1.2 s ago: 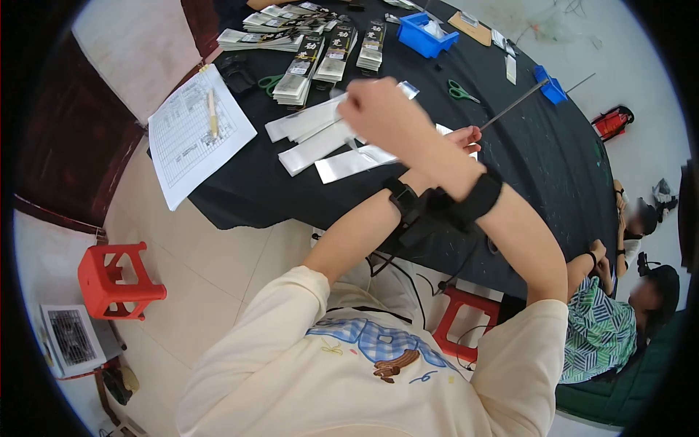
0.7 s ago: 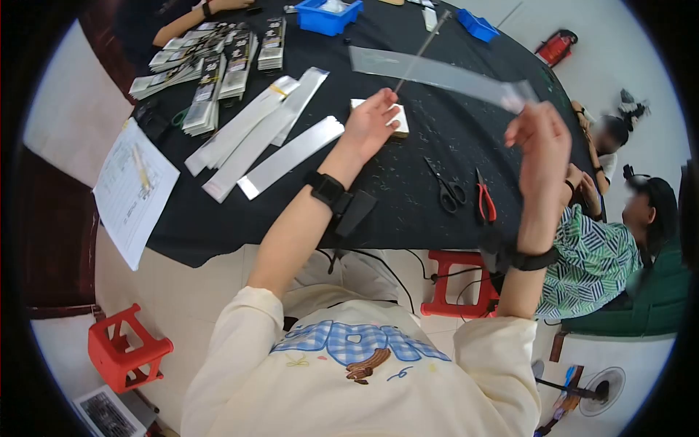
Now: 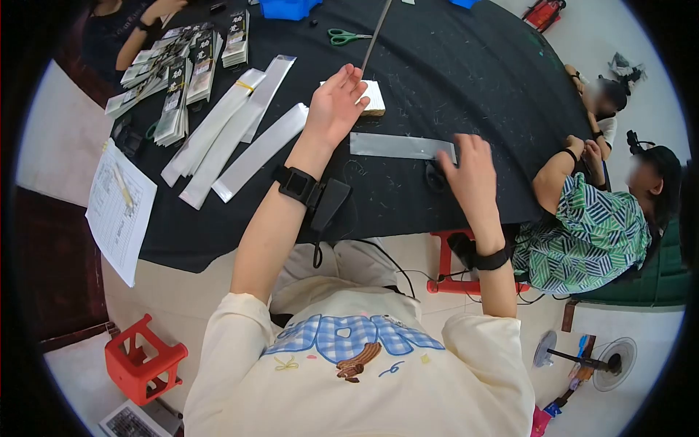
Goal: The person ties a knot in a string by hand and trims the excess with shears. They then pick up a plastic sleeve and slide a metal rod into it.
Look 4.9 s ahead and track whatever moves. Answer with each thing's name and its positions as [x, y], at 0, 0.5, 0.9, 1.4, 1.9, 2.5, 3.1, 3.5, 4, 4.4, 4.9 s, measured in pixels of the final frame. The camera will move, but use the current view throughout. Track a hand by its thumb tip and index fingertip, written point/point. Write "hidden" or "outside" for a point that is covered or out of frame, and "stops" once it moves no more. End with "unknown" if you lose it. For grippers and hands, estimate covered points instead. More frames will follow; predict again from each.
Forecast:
clear plastic sleeve: [402, 146] [399, 150] [400, 154] [460, 94] [425, 86] [453, 123] [464, 120] [462, 114] [487, 84] [458, 84] [473, 85]
thin metal rod: [376, 35] [377, 33] [377, 33] [380, 25] stops
right hand: [449, 153]/[463, 143] [407, 150]/[406, 139] [396, 162]/[393, 153] [469, 108]/[465, 97] [448, 97]/[443, 89] [459, 98]/[451, 87] [472, 108]/[461, 106] [466, 99]/[454, 94] [490, 79]/[479, 80] [473, 81]/[462, 78] [472, 78]/[462, 75]

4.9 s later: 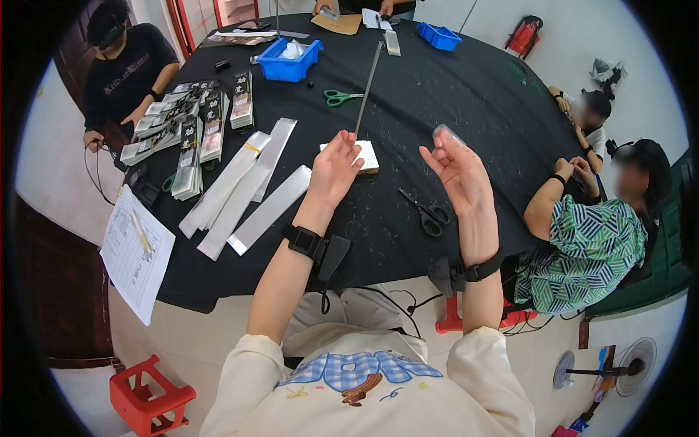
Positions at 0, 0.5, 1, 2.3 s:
clear plastic sleeve: [449, 140] [475, 101] [418, 42] [391, 17]
right hand: [447, 133]/[438, 132] [447, 103]/[437, 111] [416, 22]/[414, 31] [387, 18]/[387, 20]

